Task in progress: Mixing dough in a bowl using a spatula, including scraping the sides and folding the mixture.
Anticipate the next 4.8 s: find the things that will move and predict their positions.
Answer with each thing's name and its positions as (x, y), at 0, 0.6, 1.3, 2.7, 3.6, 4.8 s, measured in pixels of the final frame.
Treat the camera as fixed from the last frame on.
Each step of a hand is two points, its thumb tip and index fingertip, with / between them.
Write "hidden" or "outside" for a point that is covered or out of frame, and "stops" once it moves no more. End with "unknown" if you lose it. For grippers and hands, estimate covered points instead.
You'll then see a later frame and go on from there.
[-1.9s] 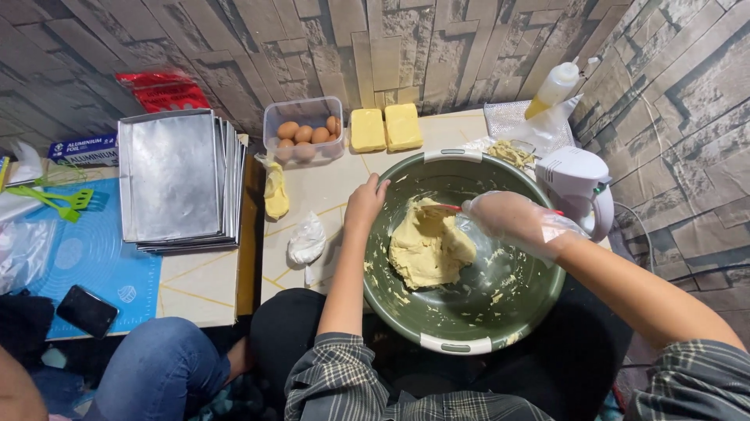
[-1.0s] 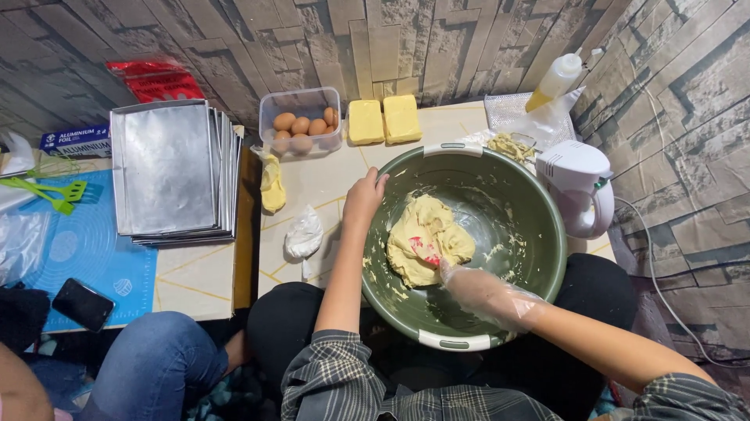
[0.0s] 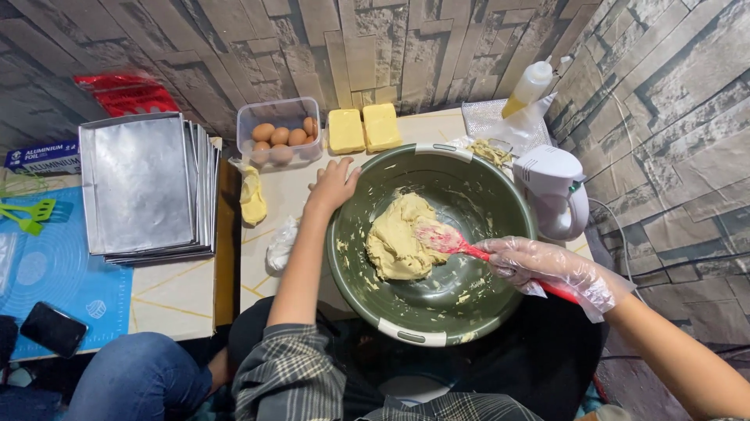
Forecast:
red spatula: (473, 250) (386, 244) (402, 228) (385, 229) (420, 251) (382, 203)
left hand: (358, 168)/(353, 162) (325, 215)/(331, 220) (340, 171)/(349, 183) (349, 176)/(349, 186) (351, 184)/(351, 186) (343, 194)/(348, 198)
right hand: (490, 255)/(473, 253) (410, 260)/(405, 250) (426, 235)/(419, 233) (415, 227)/(410, 231) (455, 271)/(439, 258) (405, 207)/(406, 206)

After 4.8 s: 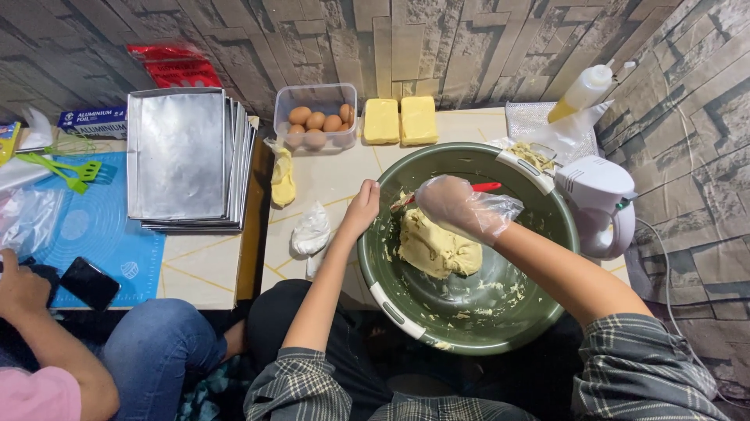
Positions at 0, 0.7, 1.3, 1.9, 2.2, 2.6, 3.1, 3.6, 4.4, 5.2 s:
red spatula: (414, 198) (455, 217) (482, 259) (519, 238) (482, 212) (444, 231) (464, 248) (463, 228) (460, 221) (474, 227)
left hand: (376, 184)/(381, 189) (384, 178)/(386, 185) (385, 178)/(385, 185) (389, 162)/(387, 166) (378, 174)/(378, 177) stops
right hand: (437, 204)/(438, 204) (475, 231)/(478, 234) (486, 261)/(491, 273) (561, 271)/(549, 244) (514, 233)/(503, 218) (463, 262)/(450, 245) (481, 269)/(469, 257) (480, 244)/(475, 234) (468, 240)/(454, 236) (487, 244)/(481, 242)

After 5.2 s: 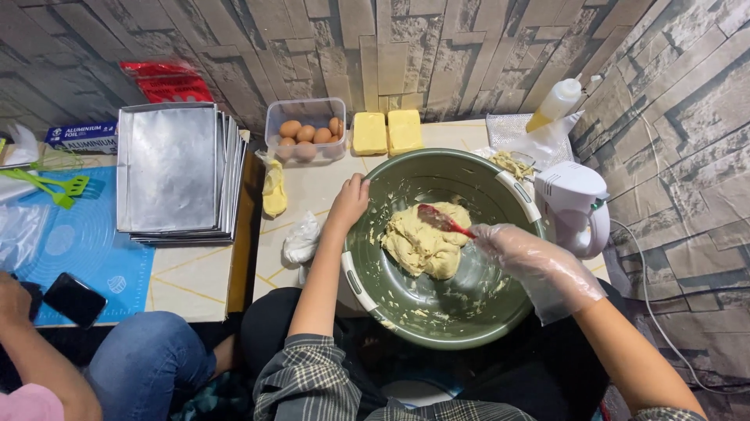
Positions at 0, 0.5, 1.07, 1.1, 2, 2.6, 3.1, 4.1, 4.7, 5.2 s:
red spatula: (462, 229) (432, 194) (420, 200) (416, 206) (395, 217) (412, 179) (432, 208) (503, 225) (478, 219) (456, 213)
left hand: (366, 182)/(363, 184) (359, 182)/(363, 188) (362, 179)/(366, 184) (362, 179)/(366, 184) (363, 179)/(367, 183) (362, 179)/(366, 186) (364, 180)/(367, 186) (360, 184)/(363, 189) (358, 244)/(348, 243) (387, 176)/(385, 171)
right hand: (475, 245)/(469, 244) (460, 204)/(450, 200) (446, 217)/(436, 215) (441, 219)/(434, 216) (425, 209)/(424, 215) (419, 200)/(414, 202) (458, 208)/(459, 210) (544, 267)/(539, 264) (489, 260)/(481, 245) (463, 260)/(457, 234)

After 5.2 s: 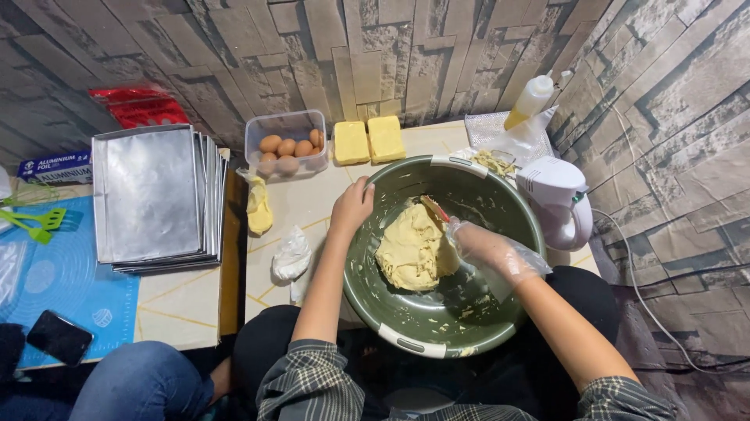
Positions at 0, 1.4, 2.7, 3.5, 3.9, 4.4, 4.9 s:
green plastic mixing bowl: (444, 256) (448, 253) (433, 236) (412, 238) (417, 233) (421, 241) (421, 243)
red spatula: (443, 215) (415, 229) (501, 243) (427, 227) (401, 240) (425, 227) (424, 215)
lump of yellow dough: (416, 247) (417, 251) (414, 247) (396, 253) (390, 246) (395, 252) (397, 253)
left hand: (372, 183)/(370, 178) (372, 186)/(370, 179) (337, 209)/(337, 206) (328, 200)/(321, 207) (329, 198)/(323, 198) (331, 199)/(328, 196) (334, 198)/(333, 197)
right hand: (454, 261)/(446, 236) (450, 231)/(442, 229) (579, 265)/(529, 242) (446, 235)/(451, 242) (408, 255)/(409, 256) (447, 238)/(433, 229) (438, 217)/(432, 216)

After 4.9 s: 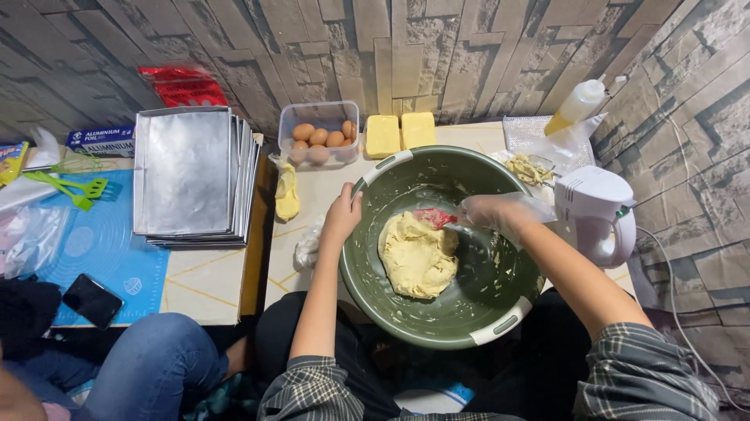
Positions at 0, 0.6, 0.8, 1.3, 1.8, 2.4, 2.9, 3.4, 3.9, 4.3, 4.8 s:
green plastic mixing bowl: (443, 247) (443, 245) (445, 247) (442, 246) (443, 245) (445, 238) (441, 238) (443, 239) (444, 238) (445, 240) (445, 223)
red spatula: (448, 219) (407, 227) (406, 231) (406, 230) (413, 237) (451, 273) (451, 227) (451, 202) (443, 251) (433, 239) (440, 218)
lump of yellow dough: (417, 255) (410, 256) (411, 255) (410, 255) (411, 257) (419, 250) (416, 251) (417, 248) (415, 248) (416, 249) (418, 239)
right hand: (462, 222)/(456, 220) (429, 252)/(428, 249) (425, 257)/(423, 253) (421, 263)/(416, 255) (444, 265)/(442, 256) (488, 287)/(492, 292) (481, 234)/(484, 240) (490, 213)/(488, 209) (481, 270)/(480, 268) (460, 256)/(460, 256) (456, 231)/(457, 234)

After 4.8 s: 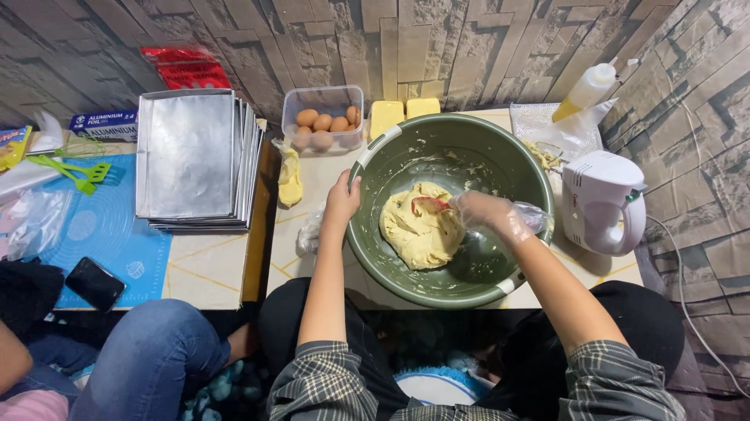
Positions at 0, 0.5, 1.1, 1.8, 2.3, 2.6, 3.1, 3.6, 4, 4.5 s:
red spatula: (443, 206) (481, 220) (451, 211) (443, 235) (426, 208) (434, 190) (459, 176) (421, 246) (447, 243) (456, 255)
left hand: (356, 178)/(353, 171) (358, 177)/(356, 171) (357, 178)/(355, 172) (361, 177)/(356, 169) (361, 178)/(358, 169) (362, 178)/(358, 170) (361, 177)/(357, 169) (361, 175)/(356, 167) (363, 176)/(357, 168) (290, 178)/(280, 172)
right hand: (459, 220)/(460, 223) (505, 220)/(497, 217) (485, 223)/(478, 225) (474, 243)/(461, 234) (463, 218)/(439, 207) (452, 209)/(448, 208) (488, 197)/(481, 193) (428, 255)/(444, 261) (483, 270)/(462, 252) (479, 274)/(477, 263)

